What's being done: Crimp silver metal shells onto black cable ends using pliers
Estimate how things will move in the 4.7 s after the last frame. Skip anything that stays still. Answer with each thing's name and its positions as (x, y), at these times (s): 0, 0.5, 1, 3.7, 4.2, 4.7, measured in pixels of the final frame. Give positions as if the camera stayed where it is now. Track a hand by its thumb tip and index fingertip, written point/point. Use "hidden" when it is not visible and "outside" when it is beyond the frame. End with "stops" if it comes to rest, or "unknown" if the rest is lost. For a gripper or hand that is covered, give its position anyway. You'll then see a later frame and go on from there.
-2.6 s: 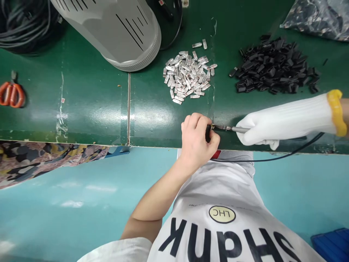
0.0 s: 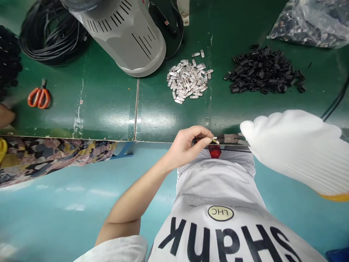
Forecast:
black cable with metal end: (245, 151) (244, 154) (250, 153) (238, 141) (241, 146) (256, 157)
left hand: (213, 140)/(213, 141) (219, 140)/(211, 150) (211, 125)/(209, 127) (196, 124)/(209, 118) (198, 121)/(204, 117) (202, 116)/(205, 119)

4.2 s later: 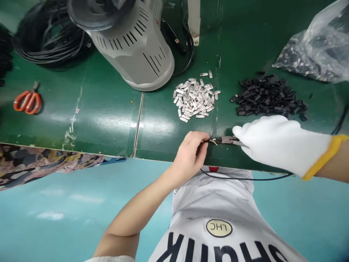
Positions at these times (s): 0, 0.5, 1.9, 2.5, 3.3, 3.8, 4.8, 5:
metal pliers: hidden (237, 141) (236, 156) (266, 130) (250, 150) (248, 162) (246, 169) (245, 165)
black cable with metal end: (252, 179) (264, 186) (338, 192) (276, 194) (276, 198) (267, 199) (260, 202) (255, 196)
left hand: (205, 144)/(212, 141) (210, 139)/(212, 141) (229, 154)/(227, 154) (222, 147)/(219, 147) (228, 159)/(230, 157) (233, 173)/(231, 169) (230, 169)/(228, 167) (233, 173)/(230, 170)

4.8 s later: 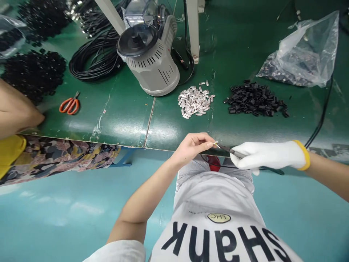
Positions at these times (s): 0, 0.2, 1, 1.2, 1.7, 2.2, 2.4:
metal pliers: (233, 152) (234, 150) (239, 136) (234, 141) (231, 141) (227, 142) (232, 140)
black cable with metal end: (240, 169) (236, 165) (254, 165) stops
left hand: (216, 145)/(217, 147) (219, 148)/(219, 149) (215, 138)/(215, 138) (214, 136)/(215, 139) (216, 138)/(215, 139) stops
right hand: (238, 170)/(245, 169) (242, 160)/(252, 158) (242, 148)/(252, 146) (242, 149)/(251, 146) (234, 151)/(242, 151) (232, 151)/(240, 151) (236, 148)/(246, 148)

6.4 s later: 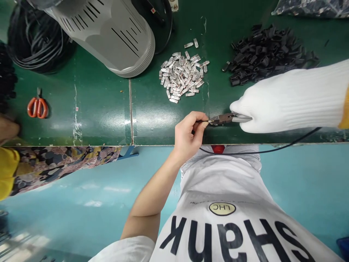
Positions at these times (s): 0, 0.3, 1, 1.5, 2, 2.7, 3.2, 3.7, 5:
metal pliers: hidden (228, 117) (228, 121) (227, 107) (225, 109) (216, 110) (210, 112) (213, 117) (218, 116)
black cable with metal end: (259, 152) (260, 153) (263, 158) (264, 160) (263, 161) (266, 166) (258, 164) (259, 174) (266, 170)
left hand: (206, 121)/(207, 123) (206, 122)/(207, 123) (202, 116)/(202, 114) (200, 115)/(203, 120) (198, 116)/(202, 123) (198, 113)/(202, 121) (195, 113)/(198, 122) (195, 111)/(198, 120) (206, 118)/(202, 117)

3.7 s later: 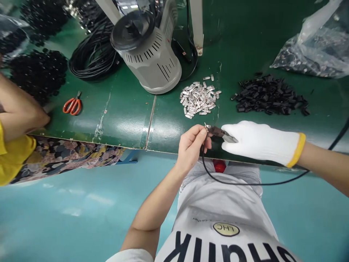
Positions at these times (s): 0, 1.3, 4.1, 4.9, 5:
metal pliers: (221, 133) (225, 133) (232, 133) (233, 130) (233, 130)
black cable with metal end: (259, 184) (265, 182) (251, 166) (253, 172) (252, 171)
left hand: (209, 126)/(210, 134) (217, 133)/(213, 132) (209, 131)/(215, 135) stops
right hand: (224, 145)/(234, 143) (229, 140)/(240, 140) (237, 137)/(249, 134) (240, 134)/(252, 126) (239, 135)/(251, 127)

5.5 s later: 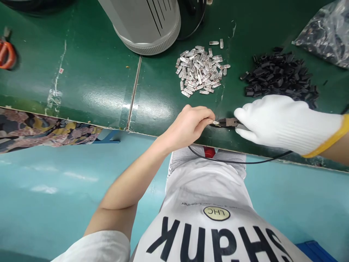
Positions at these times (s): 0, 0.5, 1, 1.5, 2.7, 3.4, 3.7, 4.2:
metal pliers: (233, 122) (234, 122) (232, 121) (232, 123) (227, 124) (224, 126) (226, 124) (239, 111)
black cable with metal end: (248, 163) (243, 162) (245, 163) (245, 162) (246, 163) (246, 164) (248, 163) (258, 163)
left hand: (208, 117)/(214, 126) (210, 122)/(212, 124) (213, 122)/(212, 125) (214, 123)/(213, 128) (220, 123)/(212, 128) (219, 123)/(212, 128) (216, 118)/(210, 123) (203, 111)/(207, 104)
right hand: (238, 128)/(252, 121) (239, 128)/(256, 122) (242, 125)/(255, 121) (235, 127)/(250, 122) (235, 130)/(244, 122) (232, 133)/(238, 128) (235, 129)/(241, 124) (240, 119)/(246, 106)

